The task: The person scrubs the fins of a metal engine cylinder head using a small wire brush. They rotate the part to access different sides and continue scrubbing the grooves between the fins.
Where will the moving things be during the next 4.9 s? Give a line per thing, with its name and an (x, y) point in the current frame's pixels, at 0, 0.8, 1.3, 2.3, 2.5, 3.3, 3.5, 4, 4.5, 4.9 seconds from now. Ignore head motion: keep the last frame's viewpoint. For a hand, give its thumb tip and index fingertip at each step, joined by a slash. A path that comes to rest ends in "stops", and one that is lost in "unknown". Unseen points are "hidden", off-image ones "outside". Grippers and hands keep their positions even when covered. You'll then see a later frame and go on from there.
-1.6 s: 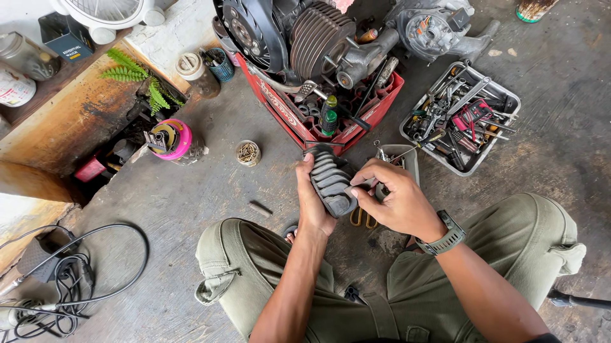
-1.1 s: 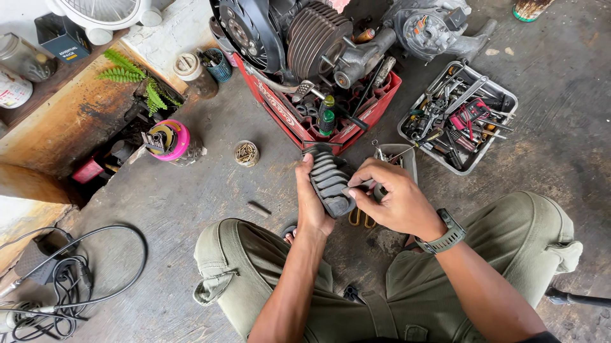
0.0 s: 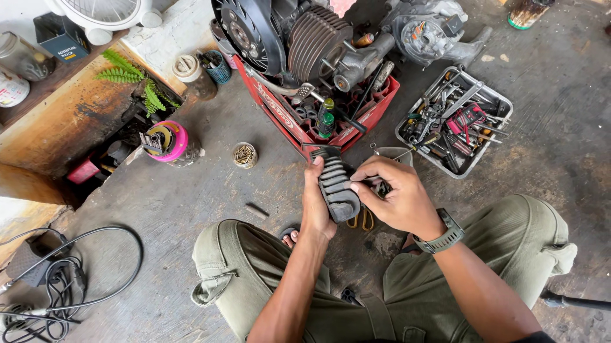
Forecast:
left hand: (322, 155)/(335, 169) (322, 159)/(328, 156) (325, 158)/(319, 155) (332, 159)/(319, 156) (339, 154)/(315, 150) stops

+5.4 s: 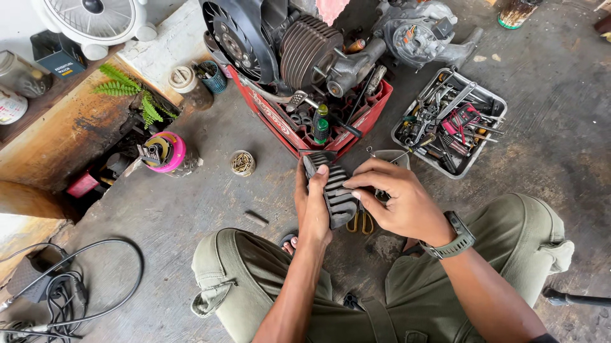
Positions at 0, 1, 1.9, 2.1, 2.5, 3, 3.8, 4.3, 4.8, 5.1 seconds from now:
small gray scrubbing tool: (345, 191) (349, 192) (354, 192) (355, 194) (358, 188) (355, 189) stops
left hand: (325, 160)/(303, 153) (317, 166)/(306, 155) (318, 167)/(304, 154) (317, 169)/(307, 156) (319, 167)/(317, 152) (322, 172)/(317, 152) (324, 175)/(305, 150) (323, 175)/(309, 151) (325, 173)/(308, 148) (331, 175)/(308, 148)
right hand: (357, 191)/(346, 188) (360, 195)/(352, 187) (368, 191)/(357, 191) (364, 195)/(352, 191) (373, 187)/(364, 186) (365, 192)/(357, 182) (363, 191)/(362, 196) (365, 189)/(367, 197) (365, 189)/(372, 204) (361, 188)/(367, 199)

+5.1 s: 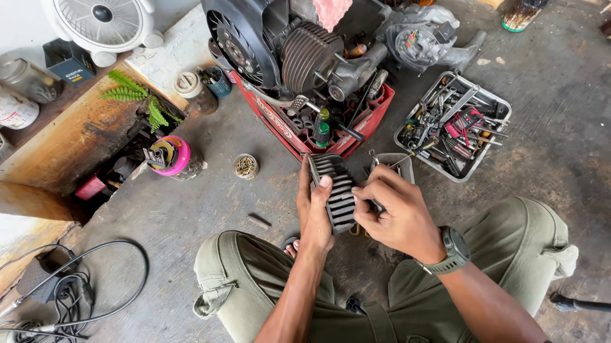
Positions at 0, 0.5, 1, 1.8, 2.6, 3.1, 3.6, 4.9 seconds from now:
left hand: (330, 179)/(309, 153) (328, 178)/(299, 154) (324, 176)/(297, 152) (334, 176)/(296, 152) (331, 177)/(301, 153) (326, 174)/(298, 152) (319, 174)/(299, 157) (325, 176)/(307, 153)
right hand: (359, 191)/(365, 203) (361, 193)/(353, 198) (360, 190)/(356, 188) (350, 194)/(347, 194) (359, 192)/(353, 194) (363, 190)/(352, 191) (364, 193)/(350, 187) (361, 195)/(355, 194)

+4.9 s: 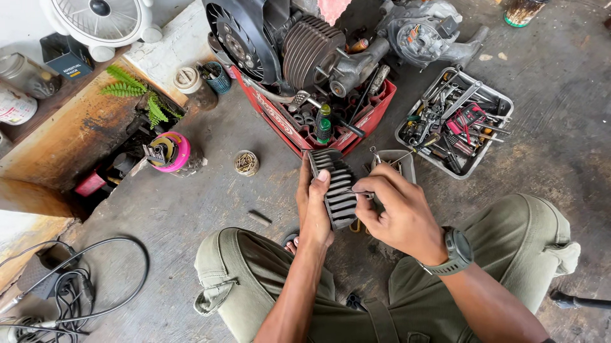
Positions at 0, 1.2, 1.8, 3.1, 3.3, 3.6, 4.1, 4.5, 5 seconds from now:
right hand: (364, 191)/(357, 190) (377, 182)/(369, 178) (363, 189)/(353, 183) (368, 195)/(356, 191) (363, 193)/(353, 190) (355, 191)/(350, 187) (359, 195)/(354, 195) (358, 195)/(351, 195) (358, 194)/(352, 202)

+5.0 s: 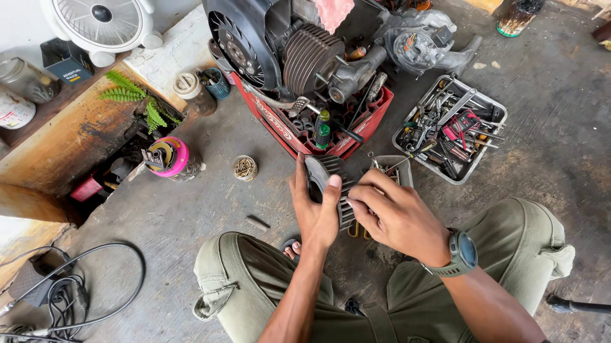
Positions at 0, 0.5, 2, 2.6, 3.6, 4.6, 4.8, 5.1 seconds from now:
small gray scrubbing tool: (347, 199) (350, 197) (347, 196) (344, 196) (357, 189) (340, 196) stops
left hand: (336, 179)/(298, 153) (332, 176)/(302, 153) (331, 177)/(296, 155) (331, 176)/(294, 155) (315, 170)/(296, 152) (330, 175)/(301, 154) stops
right hand: (357, 197)/(351, 204) (359, 196)/(355, 205) (356, 195)/(347, 199) (350, 196)/(344, 197) (366, 192)/(355, 188) (357, 198)/(342, 199) stops

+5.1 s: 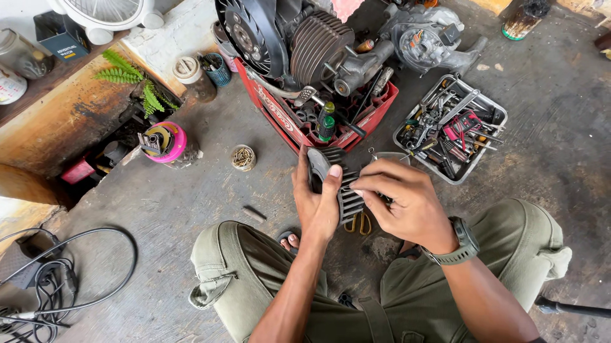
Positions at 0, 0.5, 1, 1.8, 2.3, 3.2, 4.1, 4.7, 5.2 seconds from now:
right hand: (364, 187)/(352, 191) (362, 186)/(350, 190) (366, 181)/(354, 182) (359, 181)/(352, 182) (357, 187)/(355, 187) (364, 189)/(350, 189) (367, 188)/(355, 192) (363, 189)/(357, 193) (362, 184)/(365, 200)

